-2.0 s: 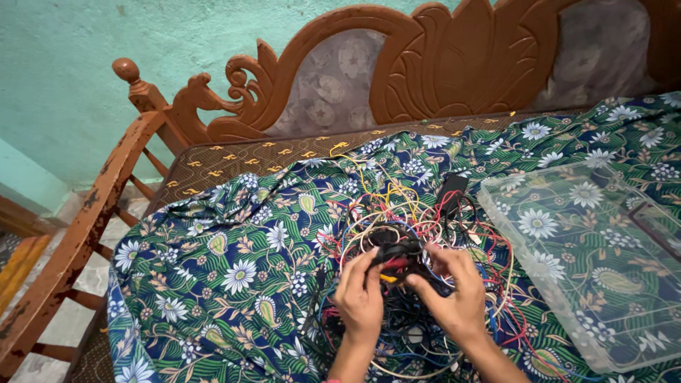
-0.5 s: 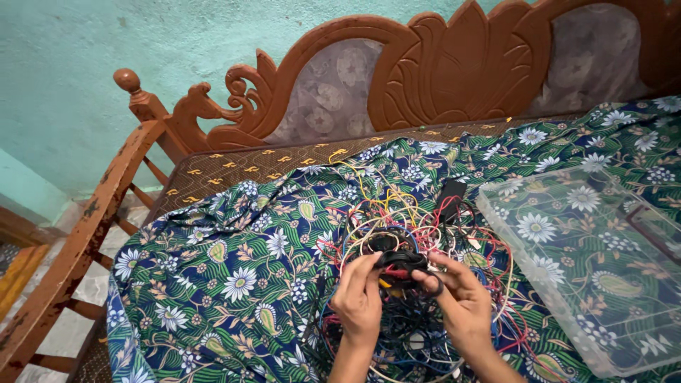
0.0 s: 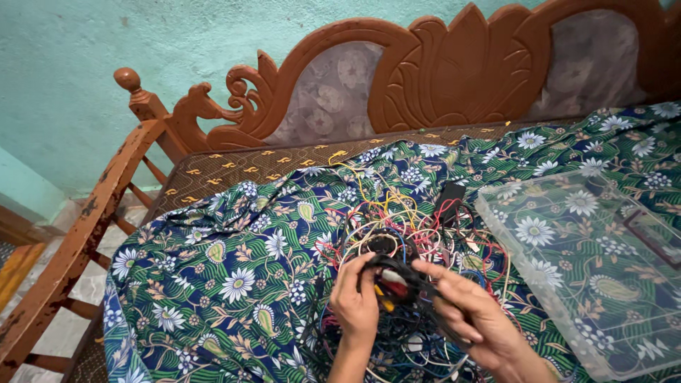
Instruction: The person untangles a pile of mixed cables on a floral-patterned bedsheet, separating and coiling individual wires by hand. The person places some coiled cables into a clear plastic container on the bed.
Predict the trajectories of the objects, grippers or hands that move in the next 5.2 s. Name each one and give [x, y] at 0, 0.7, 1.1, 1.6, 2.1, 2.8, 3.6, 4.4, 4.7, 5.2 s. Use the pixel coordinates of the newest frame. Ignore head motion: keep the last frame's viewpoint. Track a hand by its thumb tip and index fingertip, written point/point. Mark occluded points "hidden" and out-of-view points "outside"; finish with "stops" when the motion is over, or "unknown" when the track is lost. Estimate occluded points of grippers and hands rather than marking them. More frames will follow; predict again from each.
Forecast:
coiled black RCA cable: [396, 279] [381, 263] [408, 281] [406, 270] [414, 268] [413, 273] [388, 263] [398, 261] [395, 271] [383, 282]
left hand: [368, 267]/[368, 254] [350, 261]/[346, 249] [389, 281]/[387, 268] [392, 273]/[388, 263] [400, 276]/[398, 261] [397, 274]/[393, 263] [367, 264]/[367, 255] [390, 271]/[388, 257] [386, 279]/[378, 254] [351, 261]/[362, 249]
right hand: [445, 280]/[420, 267] [446, 272]/[428, 282] [431, 282]/[423, 273] [412, 286]/[413, 273] [423, 281]/[423, 256] [415, 279]/[434, 233] [420, 295]/[414, 273] [403, 296]/[417, 270] [420, 294]/[408, 282] [410, 291]/[419, 271]

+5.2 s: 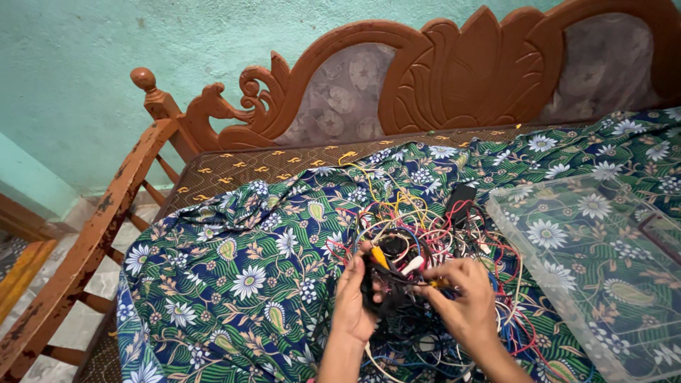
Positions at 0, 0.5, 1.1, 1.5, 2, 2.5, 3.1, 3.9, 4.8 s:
coiled black RCA cable: [392, 279] [402, 280] [411, 275] [412, 270] [417, 276] [427, 277] [431, 275] [422, 268] [468, 267]
left hand: [359, 258]/[370, 246] [376, 263]/[382, 250] [389, 264]/[391, 251] [389, 265]/[389, 252] [399, 267]/[398, 252] [402, 270]/[407, 267] [403, 270]/[409, 259] [413, 279]/[403, 262] [433, 304]/[428, 270]
right hand: [418, 288]/[428, 269] [423, 287]/[418, 271] [423, 286]/[416, 272] [421, 284]/[423, 257] [427, 284]/[417, 272] [436, 287]/[435, 236] [454, 289]/[432, 249] [427, 258]/[411, 251] [477, 262]/[462, 253]

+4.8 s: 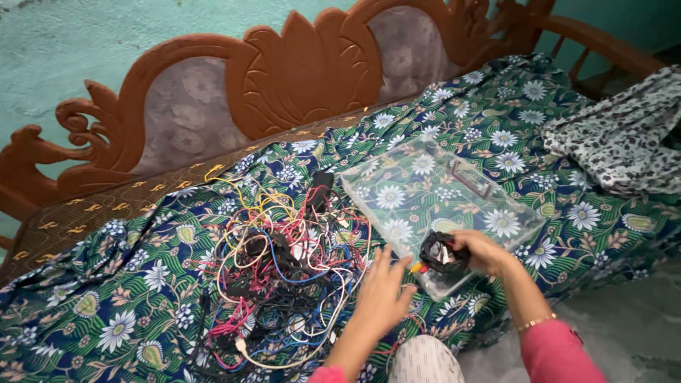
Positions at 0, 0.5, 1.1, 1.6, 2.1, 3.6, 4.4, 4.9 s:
coiled black RCA cable: [444, 253] [500, 266] [597, 303] stops
thin black cable: hidden hidden hidden [410, 253] [474, 211] [407, 254] [457, 230] [479, 222]
tangled pile of mixed cables: [285, 272] [285, 272] [285, 272] [400, 254] [395, 265] [391, 274] stops
left hand: [413, 291]/[406, 257] [408, 290]/[411, 273] [396, 310]/[375, 261] [389, 278]/[384, 241] [416, 290]/[401, 248] [383, 269]/[380, 257] [368, 256]/[367, 254] [368, 257]/[366, 254]
right hand: [456, 246]/[443, 237] [508, 260]/[515, 256] [402, 272]/[403, 267] [410, 276]/[415, 251] [475, 223]/[470, 224] [420, 261]/[417, 245] [480, 228]/[466, 228] [515, 214]/[501, 217]

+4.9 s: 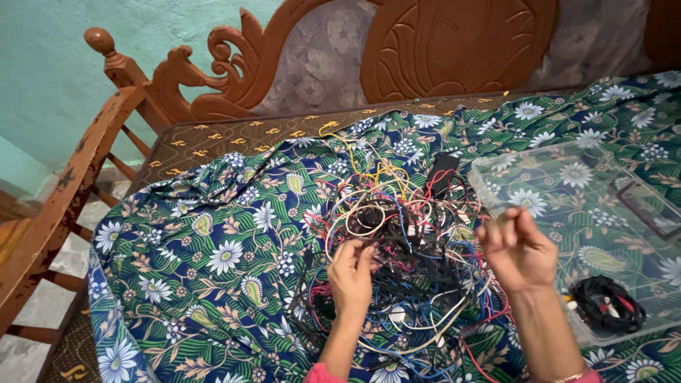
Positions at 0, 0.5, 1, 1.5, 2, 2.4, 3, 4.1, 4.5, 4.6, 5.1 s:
thin black cable: [484, 218] [505, 203] [518, 199] [528, 211] [517, 236] [448, 235] [395, 250] [484, 245] [518, 245] [525, 246] [431, 253]
left hand: [369, 248]/[368, 245] [365, 247]/[363, 241] [370, 250]/[368, 246] [365, 249]/[363, 245] [354, 247]/[353, 244] [367, 256]/[367, 251] [390, 261]/[383, 235] [347, 244]/[347, 235] [343, 243]/[344, 237] [350, 244]/[353, 239] [360, 248]/[367, 241]
right hand: [521, 211]/[507, 214] [542, 221]/[541, 212] [569, 211]/[549, 205] [601, 217]/[583, 227] [603, 210]/[587, 203] [469, 219]/[453, 213] [407, 259]/[400, 248] [535, 209]/[535, 201] [573, 203]/[560, 206] [592, 203]/[573, 202] [439, 233]/[441, 216]

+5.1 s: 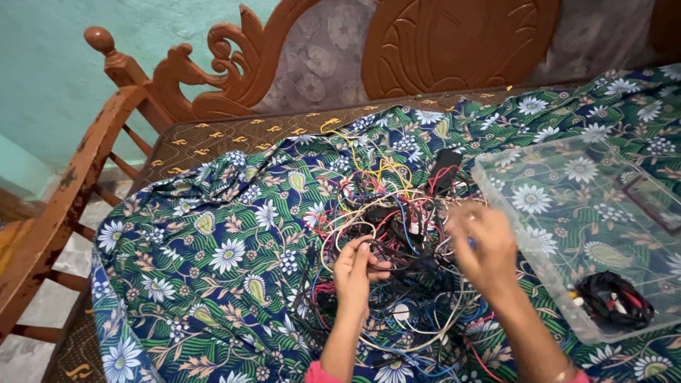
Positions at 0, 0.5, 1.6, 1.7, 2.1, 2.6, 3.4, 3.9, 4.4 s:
thin black cable: [436, 250] [426, 236] [478, 203] [473, 203] [439, 226] [431, 231] [486, 205] [445, 214] [402, 251]
left hand: [365, 246]/[371, 239] [368, 246]/[379, 235] [347, 247]/[343, 228] [381, 260]/[379, 251] [417, 270]/[410, 248] [416, 267]/[410, 263] [291, 239]/[307, 234] [407, 266]/[391, 254] [400, 255]/[395, 248]
right hand: [444, 230]/[446, 214] [438, 234]/[437, 232] [491, 208]/[485, 205] [487, 209]/[481, 204] [458, 227]/[449, 221] [452, 233]/[443, 227] [506, 208]/[501, 203] [463, 224]/[454, 217] [418, 257]/[410, 248]

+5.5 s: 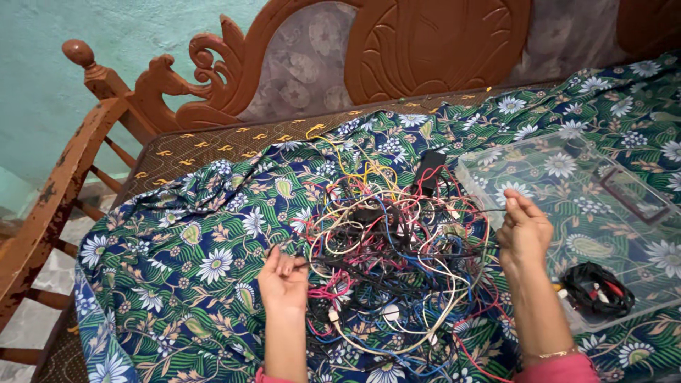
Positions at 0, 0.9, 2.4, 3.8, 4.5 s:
thin black cable: [484, 211] [409, 238] [473, 198] [383, 249] [413, 237]
left hand: [275, 244]/[272, 247] [309, 235]/[304, 243] [343, 245]/[346, 248] [380, 259]/[376, 244] [338, 242]/[341, 238]
right hand: [511, 200]/[509, 193] [438, 232]/[433, 210] [527, 202]/[483, 206] [392, 267]/[382, 243] [444, 255]/[436, 249]

